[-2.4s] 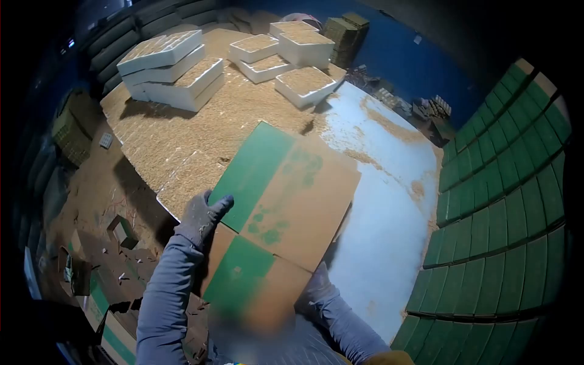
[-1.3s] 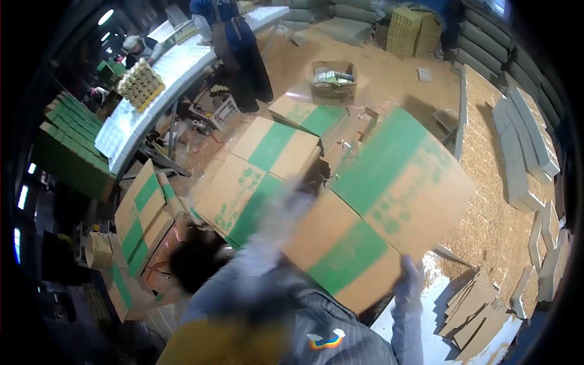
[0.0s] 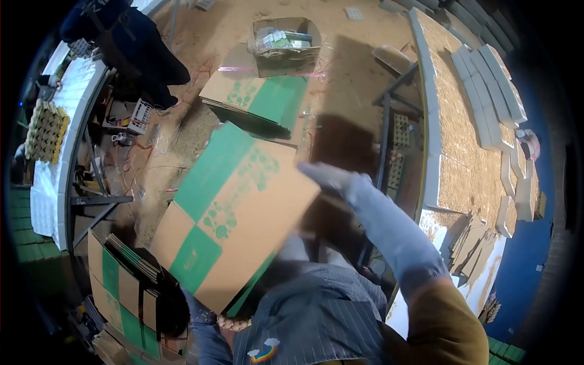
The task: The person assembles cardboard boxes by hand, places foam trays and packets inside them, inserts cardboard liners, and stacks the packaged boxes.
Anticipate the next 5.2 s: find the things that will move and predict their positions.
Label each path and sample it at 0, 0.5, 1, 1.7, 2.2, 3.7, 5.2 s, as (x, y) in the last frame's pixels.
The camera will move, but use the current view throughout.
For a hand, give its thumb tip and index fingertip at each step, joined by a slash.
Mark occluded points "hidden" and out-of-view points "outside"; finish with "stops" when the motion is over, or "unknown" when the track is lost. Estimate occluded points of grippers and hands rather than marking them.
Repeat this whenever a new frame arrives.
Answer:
stack of flattened green and brown cartons: (233, 217) (254, 230) (422, 287) (425, 297) (457, 279) stops
small cardboard box of colorful packets: (286, 47) (286, 47) (286, 47) (286, 47) (286, 47) (461, 219) (462, 235)
left hand: (183, 278)/(196, 265) (162, 274)/(178, 259) (426, 242)/(424, 239) (454, 276)/(458, 259) (275, 55)/(267, 68) (458, 232)/(454, 227) (476, 307)/(480, 310)
right hand: (297, 164)/(296, 176) (339, 198)/(312, 204) (432, 337)/(427, 324) (431, 349)/(431, 345) (440, 241)/(450, 223) (483, 257)/(486, 250) outside

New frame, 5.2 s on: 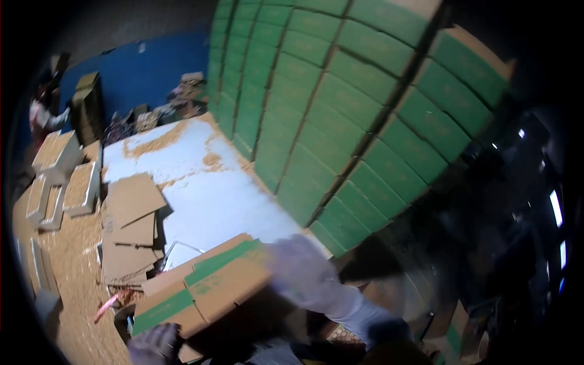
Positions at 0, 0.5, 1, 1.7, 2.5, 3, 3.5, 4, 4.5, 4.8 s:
small cardboard box of colorful packets: (125, 321) (125, 321) (125, 321) (125, 321) (125, 321) (125, 321) (125, 321) (125, 321) (136, 340) (132, 343)
green and brown carton: (205, 292) (199, 283) (210, 291) (220, 289) (232, 284) (215, 294) (259, 322) (216, 296) stops
white foam tray filled with husks: (115, 344) (115, 344) (115, 344) (115, 344) (107, 363) (112, 278) (189, 302) (178, 321) stops
brown cardboard liner sheet: hidden hidden hidden hidden hidden hidden hidden (116, 212) (107, 226) (153, 177)
left hand: (176, 343)/(171, 327) (132, 259)/(130, 242) (171, 270)/(146, 244) (164, 311)/(161, 307) unknown
right hand: (273, 283)/(266, 252) (239, 273)/(238, 267) (259, 294)/(235, 289) (238, 236)/(232, 234) (249, 242)/(247, 232) (219, 231)/(218, 229) (212, 237)/(212, 240) (153, 252)/(148, 230) (125, 237)/(128, 232) (201, 194)/(192, 181)

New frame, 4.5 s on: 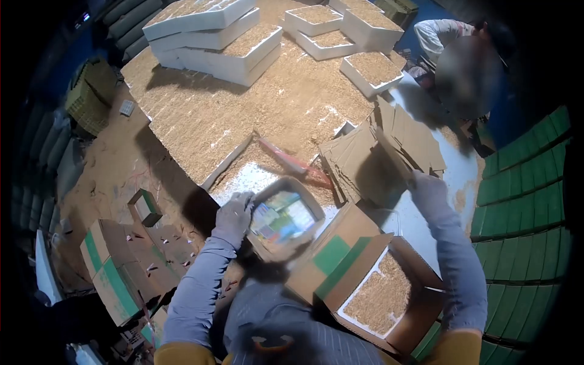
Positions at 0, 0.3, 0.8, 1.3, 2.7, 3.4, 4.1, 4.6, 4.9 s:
small cardboard box of colorful packets: (283, 217) (274, 211) (261, 206) stops
green and brown carton: (383, 294) (383, 294) (383, 294) (383, 294) (411, 281) (454, 259) stops
green and brown carton: hidden hidden hidden hidden hidden (371, 286) (377, 277) (428, 289) (398, 306)
brown cardboard liner sheet: (401, 146) (484, 202) (498, 266) (415, 301) (459, 266) stops
left hand: (253, 205)/(251, 198) (253, 210)/(260, 207) (252, 212)/(258, 202) (367, 307)/(375, 303) (390, 286)/(386, 260) (354, 296)/(361, 270) (326, 296)/(347, 283) (398, 237)/(401, 225) (380, 300)/(409, 302)
right hand: (411, 181)/(416, 183) (492, 270)/(498, 256) (480, 329)/(491, 321) (380, 336)/(383, 329) (440, 304)/(439, 291) (410, 295)/(399, 286) (415, 313)/(419, 305) (436, 314)/(444, 311) (370, 317)/(379, 314)

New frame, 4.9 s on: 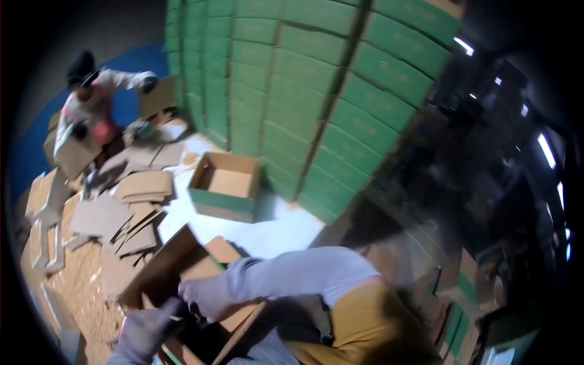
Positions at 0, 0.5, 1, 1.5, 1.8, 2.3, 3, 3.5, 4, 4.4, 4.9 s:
green and brown carton: (192, 301) (204, 287) (187, 310) (189, 308) (192, 306) (192, 298) (179, 308) stops
white foam tray filled with husks: outside outside outside outside outside (98, 351) (182, 315) stops
brown cardboard liner sheet: hidden hidden hidden hidden hidden hidden (110, 222) (110, 222) (115, 238) (131, 225) (173, 209)
left hand: (169, 326)/(172, 303) (203, 326)/(199, 301) (154, 316)/(155, 313) outside unknown
right hand: (199, 327)/(202, 316) (230, 289)/(222, 250) (202, 235)/(201, 242) (201, 239)/(202, 248) (203, 237)/(199, 245) (204, 231)/(203, 240) (192, 259)/(193, 262) (107, 256)/(111, 230) (121, 253)/(123, 245) (153, 221)/(157, 217) (221, 211)/(225, 210)

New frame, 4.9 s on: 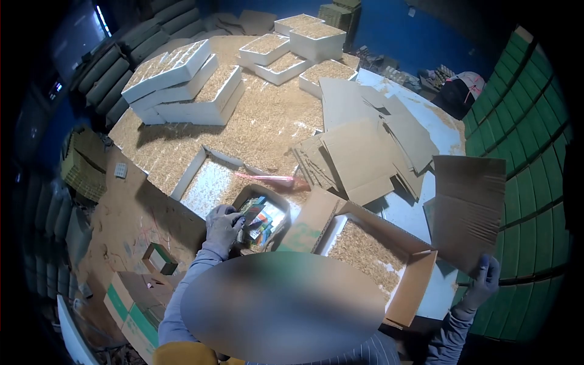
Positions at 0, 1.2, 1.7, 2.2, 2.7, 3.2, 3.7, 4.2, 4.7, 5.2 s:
green and brown carton: (458, 217) (458, 217) (458, 217) (464, 224) (435, 215) (431, 245) (439, 231) stops
green and brown carton: (374, 260) (358, 269) (434, 279) (468, 316) (476, 250) (451, 213) stops
green and brown carton: hidden hidden hidden hidden hidden hidden (359, 263) (360, 292) (386, 284) (390, 278)
brown cardboard liner sheet: (467, 212) (359, 275) (359, 275) (359, 275) (359, 275) (359, 275) hidden hidden hidden hidden
left hand: (241, 220)/(240, 216) (313, 248)/(305, 238) (426, 229)/(434, 220) (447, 232)/(455, 226) (426, 220)/(419, 205) (413, 195)/(406, 199) (384, 284)/(392, 258) (351, 274)/(344, 265) (380, 297)/(401, 283) (384, 277)/(403, 239)
right hand: (485, 259)/(483, 259) (401, 278)/(390, 272) (448, 312)/(437, 301) (463, 340)/(460, 329) (487, 284)/(484, 277) (473, 233)/(466, 228) (424, 278)/(422, 274) (438, 273)/(445, 250) (376, 315)/(373, 296) (419, 278)/(433, 250)

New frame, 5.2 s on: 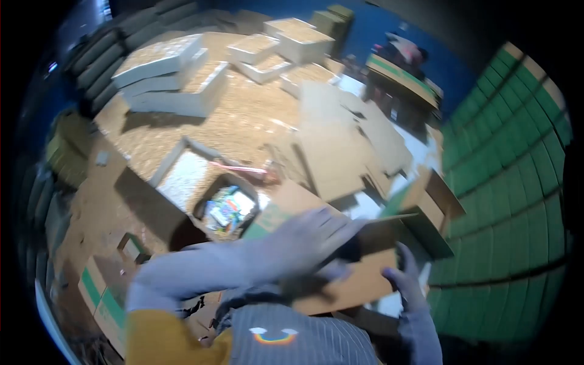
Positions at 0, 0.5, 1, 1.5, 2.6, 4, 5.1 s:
small cardboard box of colorful packets: (226, 207) (226, 207) (172, 168) (165, 164) stops
green and brown carton: (351, 265) (345, 258) (346, 266) (343, 268) (341, 256) stops
white foam tray filled with husks: (245, 146) (245, 146) (245, 146) (247, 151) (266, 128) (315, 255) (315, 255)
brown cardboard liner sheet: (333, 162) (333, 162) (333, 162) (333, 162) (333, 162) (335, 156) (417, 201)
left hand: (341, 255)/(359, 219) (281, 225)/(278, 207) (204, 182)/(201, 172) (242, 163)/(230, 164) (209, 117)/(225, 123) (181, 165)/(177, 161) (167, 161)/(165, 158)
right hand: (384, 270)/(399, 245) (397, 237)/(390, 233) (395, 236)/(389, 232) (394, 245)/(389, 238) (398, 237)/(392, 235) (358, 172)/(361, 164) (436, 250)/(438, 240)

